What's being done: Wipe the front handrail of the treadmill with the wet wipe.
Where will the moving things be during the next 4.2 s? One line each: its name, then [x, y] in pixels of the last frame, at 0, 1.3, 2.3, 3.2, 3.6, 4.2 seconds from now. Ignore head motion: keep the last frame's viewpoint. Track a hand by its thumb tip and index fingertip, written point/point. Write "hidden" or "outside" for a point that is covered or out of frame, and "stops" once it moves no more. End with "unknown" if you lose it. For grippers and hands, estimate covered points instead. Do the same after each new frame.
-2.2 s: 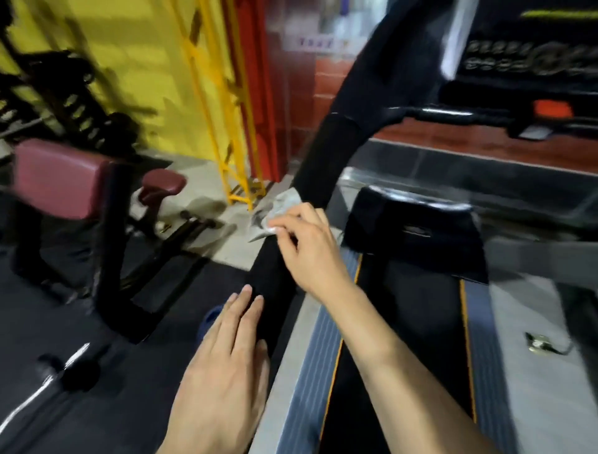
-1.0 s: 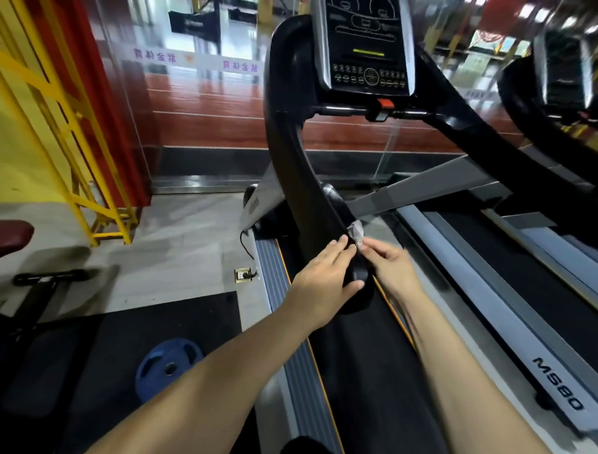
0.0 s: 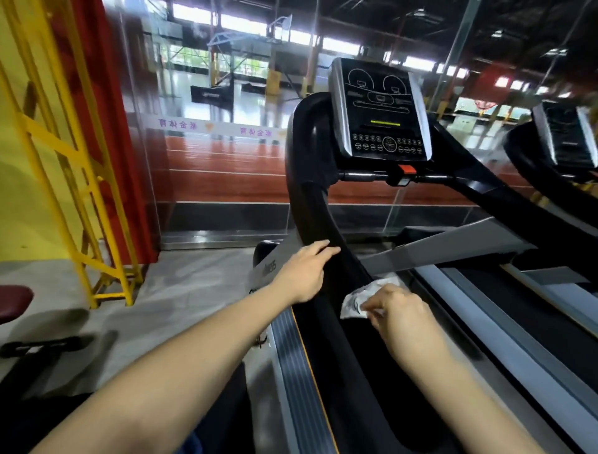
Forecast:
soiled grayish wet wipe: [363, 300] [309, 229] [365, 301] [410, 418] [338, 282] [378, 284]
left hand: [315, 266]/[336, 244] [299, 200]/[315, 181] [333, 256]/[349, 249] stops
right hand: [377, 315]/[367, 315] [306, 246]/[312, 248] [358, 322]/[357, 315] [388, 421]/[396, 412] [320, 296]/[328, 283] [370, 304]/[377, 305]

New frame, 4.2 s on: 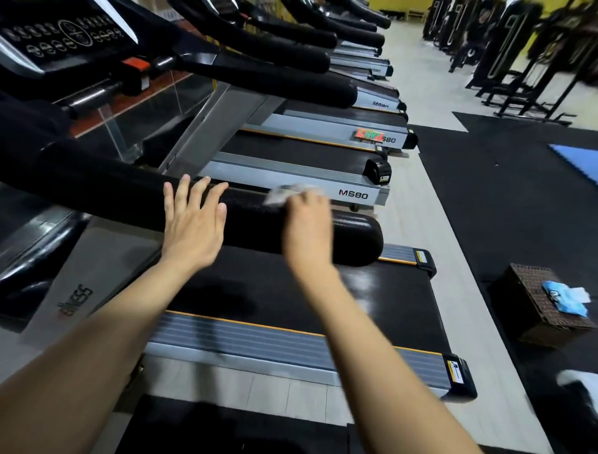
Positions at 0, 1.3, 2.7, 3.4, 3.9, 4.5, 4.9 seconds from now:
soiled grayish wet wipe: [285, 195] [475, 268] [520, 218] [520, 174] [502, 150] [463, 132] [419, 111]
left hand: [217, 204]/[219, 184] [460, 295]/[447, 277] [531, 241]/[516, 239] [532, 190]/[518, 191] [519, 158]/[502, 163] [486, 149]/[479, 150] [437, 136]/[431, 137]
right hand: [298, 214]/[294, 211] [482, 279]/[475, 269] [527, 225]/[528, 223] [527, 177]/[521, 175] [507, 153]/[504, 150] [466, 134]/[464, 133] [420, 112]/[420, 111]

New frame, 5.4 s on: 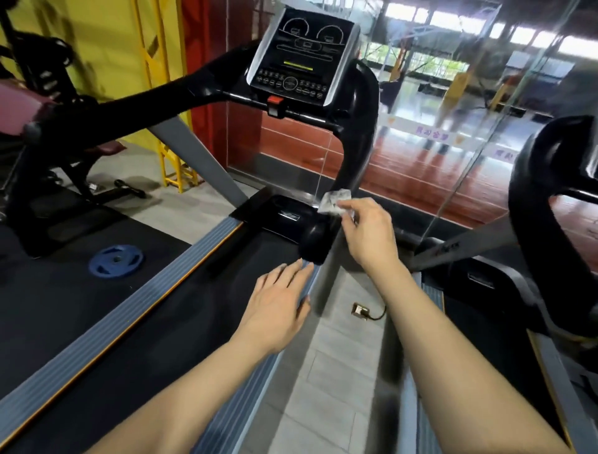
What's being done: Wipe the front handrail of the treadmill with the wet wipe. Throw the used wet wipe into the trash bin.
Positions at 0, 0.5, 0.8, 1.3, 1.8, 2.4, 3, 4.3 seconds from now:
soiled grayish wet wipe: [335, 201] [321, 208] [344, 181] [331, 196] [315, 220] [327, 192] [270, 255] hidden
left hand: [307, 296]/[309, 261] [328, 280]/[319, 242] [331, 283]/[318, 244] [328, 281]/[318, 245] [305, 267]/[299, 239] [325, 257]/[322, 231] [259, 312]/[247, 283] unknown
right hand: [347, 215]/[340, 206] [339, 221]/[328, 214] [358, 193]/[346, 187] [350, 205]/[336, 198] [330, 229]/[319, 226] [345, 204]/[333, 195] [289, 254]/[274, 249] unknown

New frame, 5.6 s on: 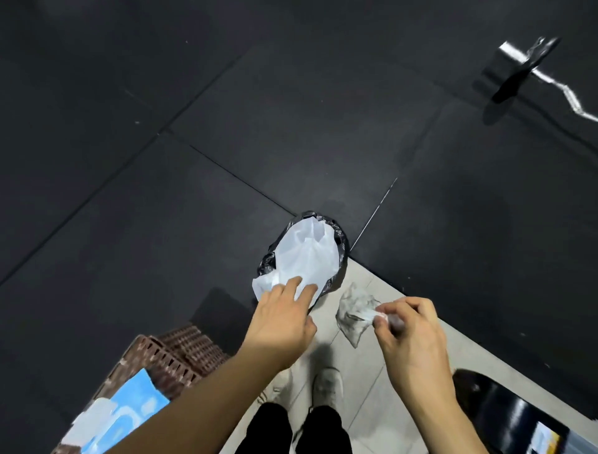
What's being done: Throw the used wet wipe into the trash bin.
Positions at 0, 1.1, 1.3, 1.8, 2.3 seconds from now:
soiled grayish wet wipe: [359, 313] [347, 261] [352, 256] [340, 249] [318, 244]
large white tissue sheet: [302, 257] [290, 276] [301, 232] [306, 260] [303, 267]
left hand: [308, 311]/[316, 280] [271, 277]/[275, 265] [285, 240]/[299, 223] [309, 280]/[307, 278] [306, 275]/[303, 263]
right hand: [381, 317]/[377, 315] [362, 262]/[359, 260] [368, 256]/[365, 254] [353, 251]/[350, 246] [329, 245]/[328, 246]

